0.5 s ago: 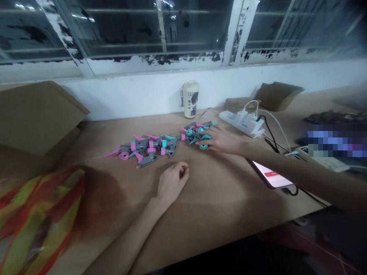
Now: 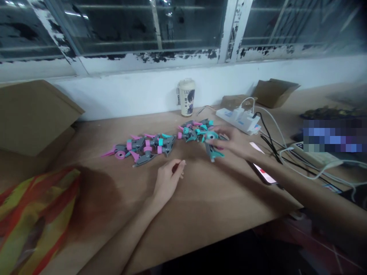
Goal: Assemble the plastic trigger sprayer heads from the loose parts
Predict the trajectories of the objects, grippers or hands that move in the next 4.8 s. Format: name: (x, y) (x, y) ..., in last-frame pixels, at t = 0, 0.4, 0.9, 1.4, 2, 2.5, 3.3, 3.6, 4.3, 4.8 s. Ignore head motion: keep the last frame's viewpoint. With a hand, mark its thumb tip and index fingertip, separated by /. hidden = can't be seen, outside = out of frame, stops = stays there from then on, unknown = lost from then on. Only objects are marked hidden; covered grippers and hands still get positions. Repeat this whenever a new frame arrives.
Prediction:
teal and grey trigger sprayer head: (213, 150) (202, 174) (203, 181) (203, 180) (203, 179) (203, 179) (202, 178) (201, 177) (203, 168) (204, 170)
left hand: (184, 164)/(185, 169) (189, 169)/(188, 165) (195, 179)/(196, 170) (197, 179)/(196, 169) (196, 177)/(192, 169) (197, 175)/(192, 170) (192, 176)/(193, 178) (191, 176)/(191, 180) (189, 166)/(190, 170) (192, 171)/(190, 172)
right hand: (207, 143)/(207, 138) (193, 182)/(191, 170) (192, 192)/(191, 176) (193, 189)/(191, 176) (194, 185)/(191, 173) (193, 184)/(192, 175) (196, 176)/(192, 170) (196, 175)/(192, 169) (195, 175)/(195, 163) (195, 178)/(194, 165)

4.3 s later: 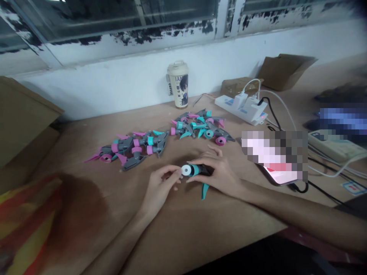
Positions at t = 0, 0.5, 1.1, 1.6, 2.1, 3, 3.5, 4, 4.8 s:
teal and grey trigger sprayer head: (198, 171) (199, 174) (200, 176) (200, 177) (200, 176) (202, 172) (199, 172) (198, 182) (196, 170)
left hand: (181, 171)/(183, 175) (185, 177)/(183, 177) (186, 179)/(187, 177) (189, 179)/(189, 183) (186, 179)/(189, 177) (192, 183)/(195, 178) (188, 180)/(190, 177) (189, 179)/(193, 182) (176, 168)/(181, 170)
right hand: (189, 181)/(189, 166) (189, 186)/(187, 169) (189, 182)/(187, 171) (189, 181)/(187, 171) (189, 184)/(188, 170) (194, 176)/(191, 166) (190, 180)/(188, 167) (190, 188)/(185, 176) (187, 178)/(187, 163)

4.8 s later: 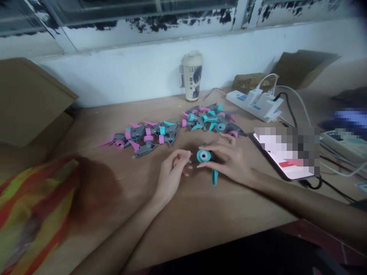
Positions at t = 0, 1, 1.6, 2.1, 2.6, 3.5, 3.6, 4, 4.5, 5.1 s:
teal and grey trigger sprayer head: (209, 158) (150, 138) stops
pink and grey trigger sprayer head: (188, 123) (188, 123) (188, 123) (197, 125) (195, 127) (205, 162) (204, 161) (203, 167) (203, 162) (206, 161)
left hand: (189, 154)/(193, 158) (189, 165)/(191, 166) (190, 164)/(192, 163) (190, 164)/(192, 163) (190, 165)/(192, 164) (196, 163)/(195, 159) (200, 166)/(198, 160) (200, 174)/(199, 165) (200, 171)/(199, 161) (197, 165)/(193, 157)
right hand: (201, 165)/(201, 150) (167, 125)/(167, 119) (197, 126)/(194, 119) (185, 114)/(189, 119) (191, 114)/(193, 112) (200, 171)/(195, 159) (200, 171)/(197, 160) (200, 179)/(194, 171) (201, 174)/(195, 167) (201, 167)/(198, 159)

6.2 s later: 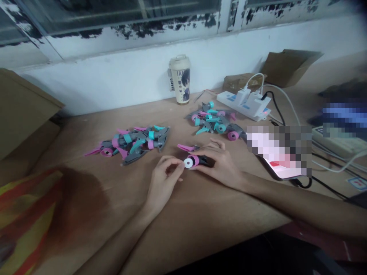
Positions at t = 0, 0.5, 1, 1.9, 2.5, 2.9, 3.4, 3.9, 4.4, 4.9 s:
pink and grey trigger sprayer head: (197, 159) (196, 162) (198, 163) (198, 166) (198, 163) (198, 159) (178, 123) (138, 138) (155, 135) (155, 135)
left hand: (184, 164)/(186, 166) (184, 166)/(182, 168) (187, 169)/(188, 167) (189, 171)/(191, 168) (189, 170)/(191, 170) (190, 175)/(195, 167) (181, 172)/(181, 175) (182, 173)/(184, 175) stops
right hand: (192, 168)/(190, 158) (191, 172)/(189, 159) (192, 173)/(191, 161) (192, 173)/(190, 164) (192, 173)/(190, 163) (192, 168)/(191, 159) (163, 132)/(167, 123) (129, 145)/(133, 130) (222, 134)/(219, 124) (211, 130)/(212, 123)

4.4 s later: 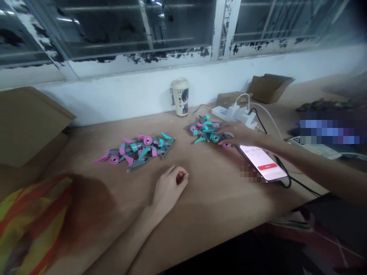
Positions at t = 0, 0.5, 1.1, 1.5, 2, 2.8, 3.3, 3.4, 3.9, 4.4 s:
teal and grey trigger sprayer head: (216, 137) (213, 135) (194, 170) (195, 174) (195, 174) (194, 172) (194, 171) (194, 171) (193, 170) (193, 167)
left hand: (185, 176)/(186, 179) (185, 176)/(187, 178) (185, 170)/(187, 167) (192, 180)/(191, 172) (193, 179)/(192, 172) (188, 179)/(191, 170) (187, 177)/(189, 169) (186, 178)/(185, 170) (184, 177)/(186, 175) (184, 173)/(187, 174)
right hand: (218, 143)/(215, 134) (208, 140)/(209, 133) (190, 179)/(187, 169) (191, 186)/(186, 175) (192, 185)/(187, 176) (191, 179)/(188, 174) (190, 178)/(188, 173) (190, 177)/(187, 173) (189, 176)/(188, 171) (190, 172)/(189, 168)

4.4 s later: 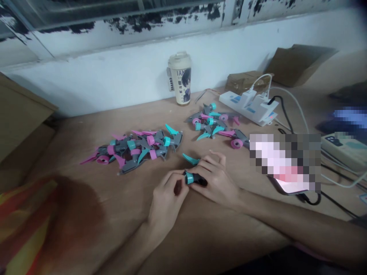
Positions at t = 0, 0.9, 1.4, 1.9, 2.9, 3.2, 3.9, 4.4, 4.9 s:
teal and grey trigger sprayer head: (194, 175) (198, 175) (199, 176) (198, 178) (197, 175) (197, 174) (198, 175) (181, 165) (120, 153)
left hand: (182, 181)/(186, 182) (185, 179)/(183, 180) (187, 182)/(187, 178) (186, 182)/(186, 179) (182, 181)/(191, 181) (181, 179)/(189, 180) (187, 181)/(189, 178) (176, 172)/(166, 162) (133, 151)/(121, 144)
right hand: (190, 180)/(189, 175) (190, 186)/(189, 173) (192, 183)/(190, 172) (191, 184)/(188, 175) (190, 184)/(189, 170) (190, 185)/(190, 170) (190, 182)/(189, 172) (191, 182)/(191, 162) (234, 147)/(235, 135)

